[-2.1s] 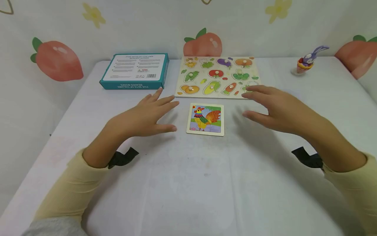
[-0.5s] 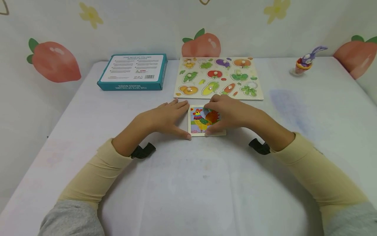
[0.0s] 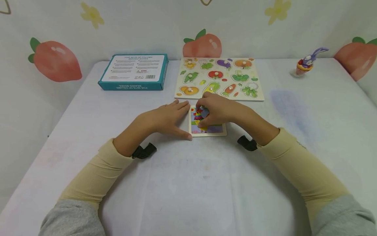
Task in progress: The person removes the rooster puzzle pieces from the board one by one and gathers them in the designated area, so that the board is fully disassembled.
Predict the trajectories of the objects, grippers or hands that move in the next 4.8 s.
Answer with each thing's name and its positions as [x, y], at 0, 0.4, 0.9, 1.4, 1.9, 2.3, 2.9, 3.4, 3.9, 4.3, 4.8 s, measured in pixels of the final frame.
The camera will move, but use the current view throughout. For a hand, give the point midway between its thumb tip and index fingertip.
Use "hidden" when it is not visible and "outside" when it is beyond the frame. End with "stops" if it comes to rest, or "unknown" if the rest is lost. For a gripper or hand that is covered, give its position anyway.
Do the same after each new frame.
puzzle piece with sun and rooster face: [197, 113] [197, 113] [197, 113] [197, 112] [197, 112] [197, 111] [197, 110] [197, 107] [204, 107] [216, 107] [234, 106]
right hand: [195, 120] [196, 119] [196, 119] [195, 117] [194, 117] [192, 114] [194, 108] [195, 104] [204, 104] [215, 105] [233, 104]

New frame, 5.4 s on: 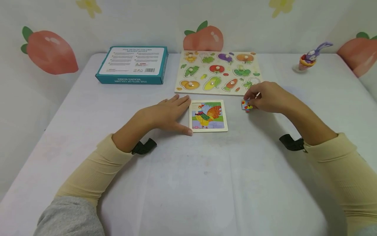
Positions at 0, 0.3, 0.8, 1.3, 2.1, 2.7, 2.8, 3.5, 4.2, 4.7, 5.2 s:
blue puzzle piece with red comb: [207, 106] [207, 106] [207, 106] [207, 106] [206, 107] [207, 106] [207, 106] [207, 105] [211, 103] [219, 103] [233, 102]
right hand: [246, 102] [247, 102] [239, 100] [209, 108] [206, 111] [206, 110] [205, 109] [207, 103] [213, 100] [222, 99] [235, 99]

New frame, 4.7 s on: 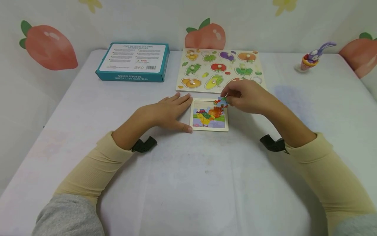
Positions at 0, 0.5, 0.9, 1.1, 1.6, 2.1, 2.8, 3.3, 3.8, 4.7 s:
blue puzzle piece with red comb: [221, 102] [235, 101] [248, 101] [254, 102] [264, 105] [264, 107] [264, 107] [263, 106] hidden hidden
right hand: [224, 98] [237, 98] [251, 98] [258, 98] [267, 101] [267, 104] [264, 107] [264, 105] [227, 108] [219, 108]

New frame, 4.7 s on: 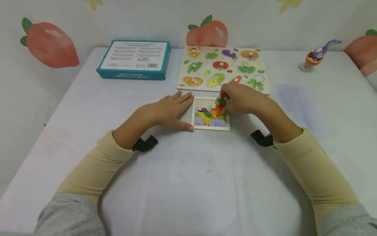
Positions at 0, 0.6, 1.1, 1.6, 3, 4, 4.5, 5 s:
green and orange tail puzzle piece: [220, 104] [219, 104] [218, 102] [226, 101] [277, 97] [286, 108] stops
right hand: [221, 106] [219, 101] [219, 98] [227, 98] [280, 92] [288, 103] [283, 101] [231, 109]

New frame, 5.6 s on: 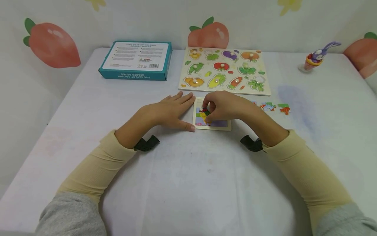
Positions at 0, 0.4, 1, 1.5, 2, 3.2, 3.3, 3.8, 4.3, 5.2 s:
blue and green puzzle piece with rooster neck: [201, 113] [201, 113] [202, 113] [205, 112] [215, 110] [253, 118] [253, 118] [254, 118] [255, 118] hidden
right hand: [203, 116] [204, 114] [204, 112] [208, 110] [219, 107] [256, 115] [257, 115] [258, 115] [255, 113] [209, 115]

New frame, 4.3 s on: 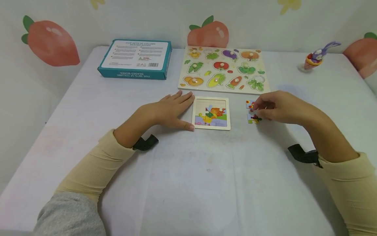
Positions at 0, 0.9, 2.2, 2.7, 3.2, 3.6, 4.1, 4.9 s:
puzzle piece with green and yellow rooster body: [211, 112] [210, 112] [209, 111] [209, 111] [210, 110] [218, 113] [236, 113] [255, 114]
right hand: [254, 113] [208, 115] [209, 106] [208, 107] [209, 106] [218, 107] [236, 106] [256, 109]

